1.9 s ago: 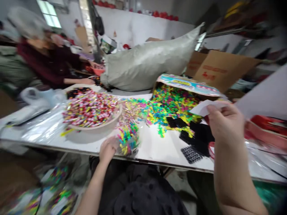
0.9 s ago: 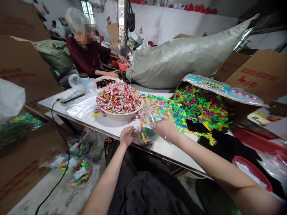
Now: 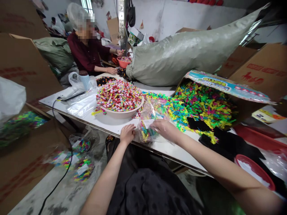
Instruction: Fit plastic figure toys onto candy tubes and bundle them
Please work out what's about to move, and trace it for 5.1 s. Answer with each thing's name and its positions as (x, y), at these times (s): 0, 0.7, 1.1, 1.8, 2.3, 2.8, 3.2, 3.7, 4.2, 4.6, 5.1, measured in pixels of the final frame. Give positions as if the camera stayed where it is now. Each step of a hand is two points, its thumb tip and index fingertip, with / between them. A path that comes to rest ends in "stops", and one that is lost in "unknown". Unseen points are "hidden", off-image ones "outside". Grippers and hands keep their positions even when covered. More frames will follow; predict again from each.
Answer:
white paper label: (148, 124) (158, 127) (154, 127) (103, 156) (82, 185) (91, 177) (96, 172) (93, 172) (92, 172) (93, 177) (93, 177)
clear bag of colorful toys: (147, 128) (159, 132) (154, 133) (98, 167) (84, 192) (93, 183) (97, 178) (94, 179) (94, 178) (96, 181) (96, 181)
left hand: (134, 131)/(137, 128) (154, 133)/(156, 113) (138, 108)/(133, 106) (6, 189)/(42, 171) outside (78, 203)/(81, 203) (81, 195)/(82, 196) (81, 190)/(80, 193) (77, 195)/(77, 194) (105, 189)/(107, 187) (112, 196)/(117, 190)
right hand: (151, 127)/(150, 129) (177, 124)/(169, 108) (176, 102)/(175, 103) (129, 121)/(123, 112) (96, 163)/(96, 167) (95, 170)/(98, 168) (97, 168)/(100, 166) (96, 170)/(96, 169) (96, 169)/(94, 166) (121, 158)/(117, 160) (155, 139)/(154, 134)

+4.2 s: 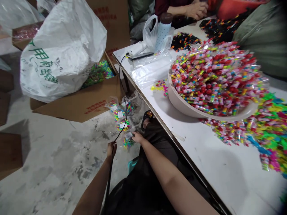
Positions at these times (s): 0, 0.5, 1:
left hand: (116, 144)/(116, 143) (134, 160)/(135, 160) (139, 182)/(144, 181)
right hand: (132, 138)/(131, 134) (164, 165)/(158, 161) (227, 180)/(227, 170)

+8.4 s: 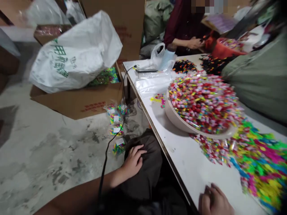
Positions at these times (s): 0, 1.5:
left hand: (140, 157)/(146, 151) (150, 176)/(153, 172)

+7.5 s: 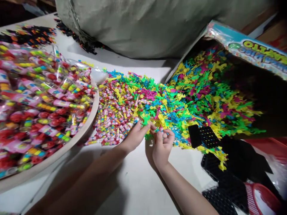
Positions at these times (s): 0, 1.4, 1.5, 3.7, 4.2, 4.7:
green plastic figure toy: (146, 119) (139, 117) (139, 117) hidden outside hidden
candy tube with pink label: (161, 133) (157, 133) (157, 133) outside hidden hidden
left hand: (151, 124)/(154, 125) (150, 120)/(149, 116) (150, 121)/(149, 116) unknown
right hand: (160, 133)/(164, 131) (153, 133)/(156, 132) (153, 133)/(156, 133) outside unknown

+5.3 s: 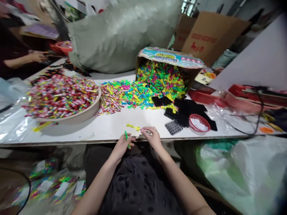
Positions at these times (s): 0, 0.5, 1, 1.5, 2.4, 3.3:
yellow plastic figure toy: (134, 127) (134, 125) (135, 123) stops
green plastic figure toy: (127, 140) (97, 157) (87, 154) (95, 151) (103, 153) hidden
candy tube with pink label: (147, 132) (146, 123) stops
candy tube with pink label: hidden hidden (113, 110) (114, 135) (120, 143) hidden
left hand: (132, 136)/(130, 136) (98, 152)/(102, 155) (91, 154)/(93, 152) (99, 149)/(95, 152) (108, 150)/(105, 152) (133, 161)/(139, 153)
right hand: (142, 132)/(142, 130) (127, 114)/(127, 112) (113, 111)/(114, 111) (111, 138)/(113, 134) (115, 147)/(116, 143) unknown

